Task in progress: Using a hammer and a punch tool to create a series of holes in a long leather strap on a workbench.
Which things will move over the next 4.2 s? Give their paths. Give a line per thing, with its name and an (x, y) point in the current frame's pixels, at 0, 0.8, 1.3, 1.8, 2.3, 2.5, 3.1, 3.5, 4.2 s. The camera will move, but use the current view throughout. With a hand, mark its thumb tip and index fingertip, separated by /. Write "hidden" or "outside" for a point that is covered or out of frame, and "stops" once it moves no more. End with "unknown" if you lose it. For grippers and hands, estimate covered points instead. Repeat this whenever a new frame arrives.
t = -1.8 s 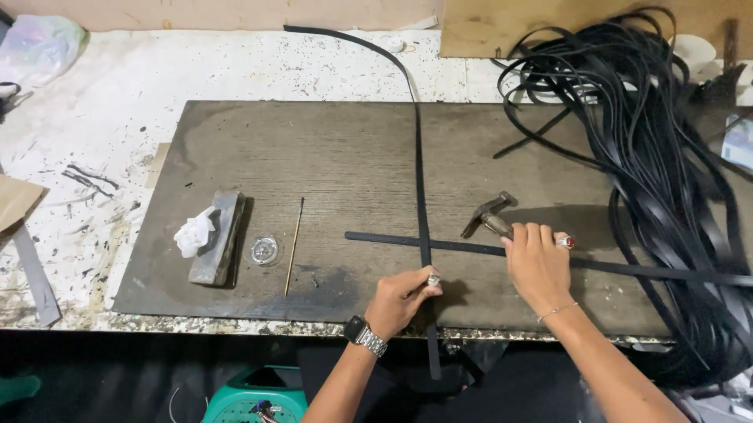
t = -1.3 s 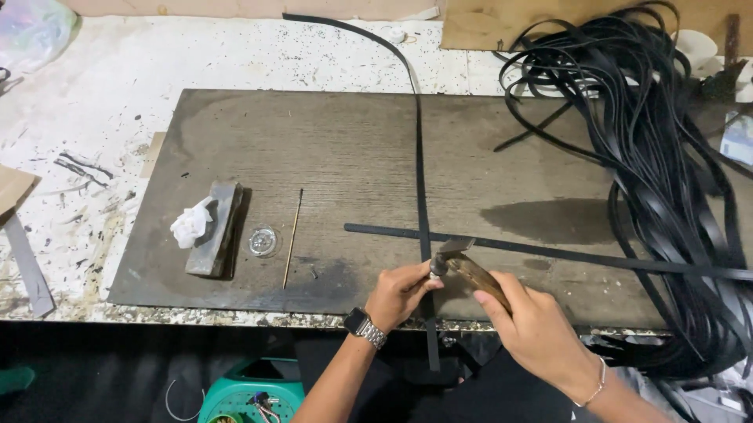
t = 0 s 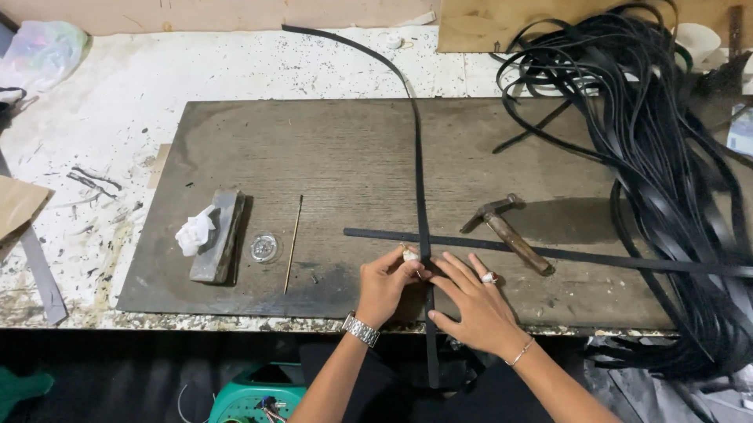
wooden-handled hammer: (506, 231) (506, 231) (506, 231) (501, 224) (464, 276) (461, 280) (510, 239) stops
small metal punch tool: (415, 267) (427, 266) (428, 267) (431, 277) (430, 279) (430, 280) (432, 277) (415, 263) (420, 265)
left hand: (418, 261)/(422, 254) (432, 268)/(434, 261) (433, 271)/(435, 266) (440, 286)/(436, 265) (437, 287)/(440, 269) (439, 289)/(441, 268) (440, 285)/(433, 262) (419, 259)/(421, 249) (425, 267)/(424, 255)
right hand: (428, 313)/(428, 276) (428, 315)/(429, 266) (428, 315)/(430, 267) (503, 241)/(519, 232) (476, 297)/(472, 285) (471, 305)/(471, 297) (452, 277)/(454, 252) (426, 309)/(427, 274) (424, 311)/(427, 265)

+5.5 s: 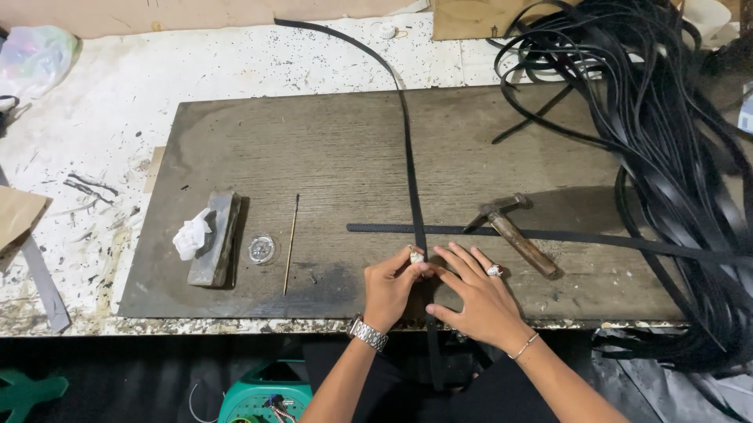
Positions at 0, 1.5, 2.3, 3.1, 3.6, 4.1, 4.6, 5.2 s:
wooden-handled hammer: (511, 233) (461, 271) (505, 225) (505, 225) (505, 225) (505, 225) (504, 213) (481, 264)
small metal punch tool: (419, 262) (427, 275) (417, 260) (412, 257) (414, 258) (416, 259) (424, 266) (426, 270)
left hand: (429, 265)/(424, 250) (436, 281)/(436, 262) (427, 264)/(428, 259) (419, 260)/(413, 248) (426, 263)/(419, 247) (428, 264)/(421, 248) (435, 275)/(425, 253) (433, 278)/(428, 254)
right hand: (425, 311)/(431, 271) (469, 295)/(463, 285) (427, 297)/(434, 268) (428, 311)/(429, 271) (426, 309)/(436, 268) (427, 310)/(439, 267) (508, 231)/(526, 222) (488, 294)/(486, 276)

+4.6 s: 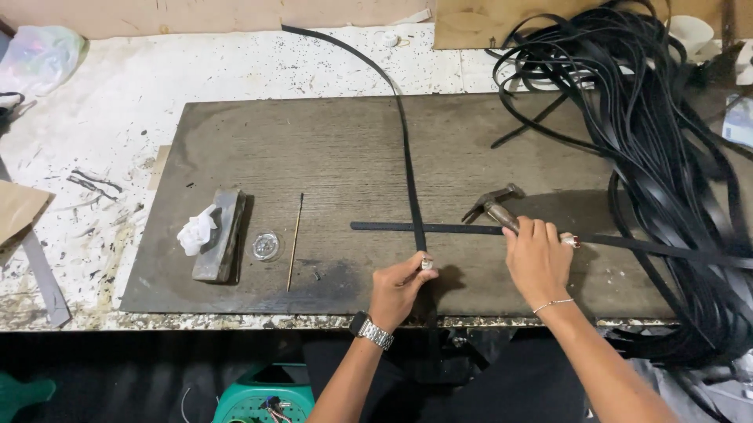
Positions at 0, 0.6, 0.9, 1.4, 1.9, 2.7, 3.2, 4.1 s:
wooden-handled hammer: (502, 216) (483, 261) (474, 262) (504, 217) (504, 217) (504, 217) (500, 216) (463, 257)
small metal punch tool: (426, 266) (428, 269) (429, 269) (429, 267) (405, 256) (417, 257) (425, 264) (428, 268)
left hand: (436, 275)/(426, 253) (434, 277)/(429, 254) (434, 277)/(430, 254) (437, 277)/(428, 254) (406, 251)/(402, 239) (428, 260)/(420, 244) (434, 272)/(424, 252) (435, 274)/(433, 248)
right hand: (506, 233)/(523, 225) (489, 290)/(487, 274) (479, 285)/(480, 284) (456, 261)/(459, 236) (422, 315)/(430, 270) (424, 315)/(430, 267) (500, 235)/(516, 220) (472, 282)/(469, 273)

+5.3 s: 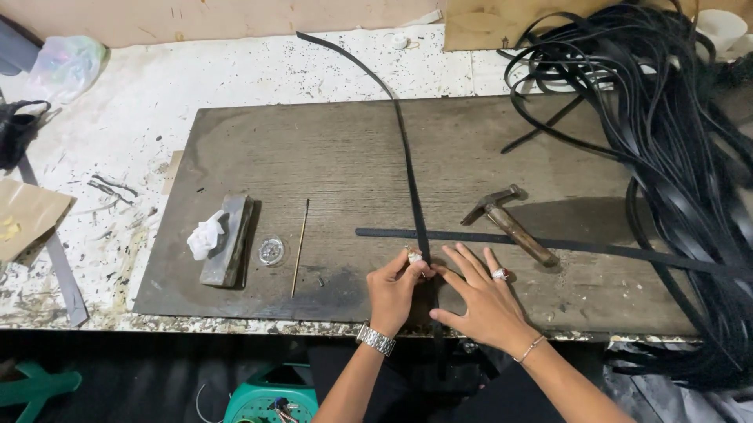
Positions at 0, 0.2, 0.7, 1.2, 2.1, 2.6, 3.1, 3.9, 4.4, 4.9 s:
wooden-handled hammer: (508, 224) (508, 224) (508, 224) (502, 219) (468, 271) (510, 228) stops
small metal punch tool: (418, 262) (419, 262) (422, 264) (430, 274) (430, 276) (431, 272) (427, 267) (414, 265) (413, 266) (407, 263)
left hand: (424, 261)/(426, 258) (425, 262)/(429, 262) (429, 265)/(432, 262) (441, 281)/(434, 262) (439, 282)/(433, 261) (438, 280)/(432, 259) (435, 274)/(431, 256) (419, 262)/(424, 267) (420, 263)/(423, 262) (413, 258)/(416, 261)
right hand: (428, 314)/(434, 269) (429, 314)/(435, 268) (430, 314)/(436, 266) (510, 240)/(526, 226) (480, 291)/(478, 285) (546, 263)/(544, 227) unknown

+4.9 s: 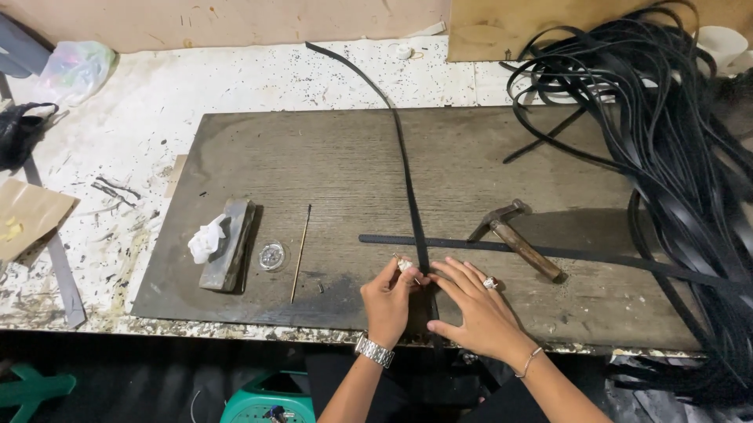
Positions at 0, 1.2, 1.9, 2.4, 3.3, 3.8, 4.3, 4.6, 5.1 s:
wooden-handled hammer: (515, 240) (507, 237) (459, 277) (478, 268) (509, 237) (509, 237) (509, 237) (508, 229) (459, 277)
small metal punch tool: (409, 271) (425, 277) (425, 280) (431, 281) (407, 273) (414, 273) (421, 281) (429, 281) (430, 285)
left hand: (415, 267)/(419, 270) (434, 285)/(426, 266) (437, 288)/(433, 268) (436, 289)/(424, 266) (409, 268)/(414, 265) (422, 274)/(424, 274) (430, 286)/(426, 269) (437, 290)/(428, 269) (435, 291)/(430, 267)
right hand: (427, 326)/(427, 273) (510, 259)/(525, 238) (475, 301)/(474, 278) (486, 290)/(486, 265) (425, 330)/(429, 279) (424, 330)/(434, 279) (469, 279)/(483, 245) (510, 244)/(527, 237) (474, 304)/(472, 287)

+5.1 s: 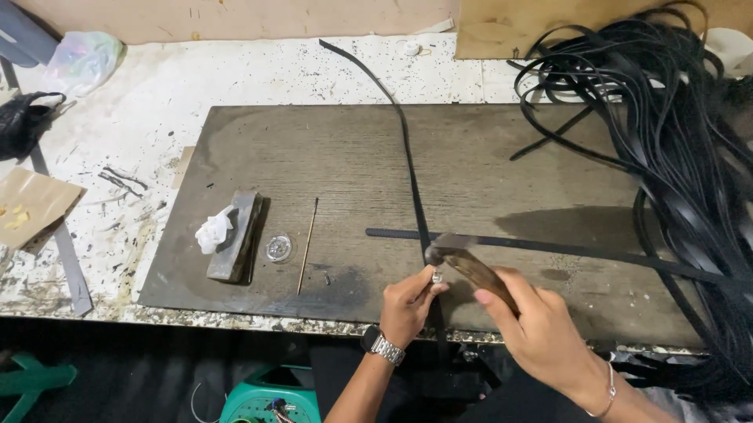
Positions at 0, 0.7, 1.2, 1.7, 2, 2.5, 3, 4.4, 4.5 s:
wooden-handled hammer: (472, 268) (511, 230) (511, 230) (511, 230) (511, 230) (512, 232) (488, 257) (504, 240) (504, 240)
small metal punch tool: (437, 278) (435, 277) (409, 267) (421, 267) (422, 268) (428, 281) (434, 279) (390, 262) (393, 263)
left hand: (442, 285)/(438, 261) (442, 285)/(432, 263) (411, 260)/(417, 255) (428, 270)/(427, 262) (429, 272)/(429, 262) (438, 288)/(436, 275) (441, 288)/(441, 276) (381, 255)/(388, 248) (383, 256)/(389, 249)
right hand: (483, 297)/(480, 280) (492, 266)/(493, 241) (430, 320)/(430, 275) (430, 321)/(433, 275) (430, 322)/(434, 276) (495, 260)/(519, 232) (491, 278)/(488, 266) (427, 319)/(432, 272) (427, 320)/(430, 272)

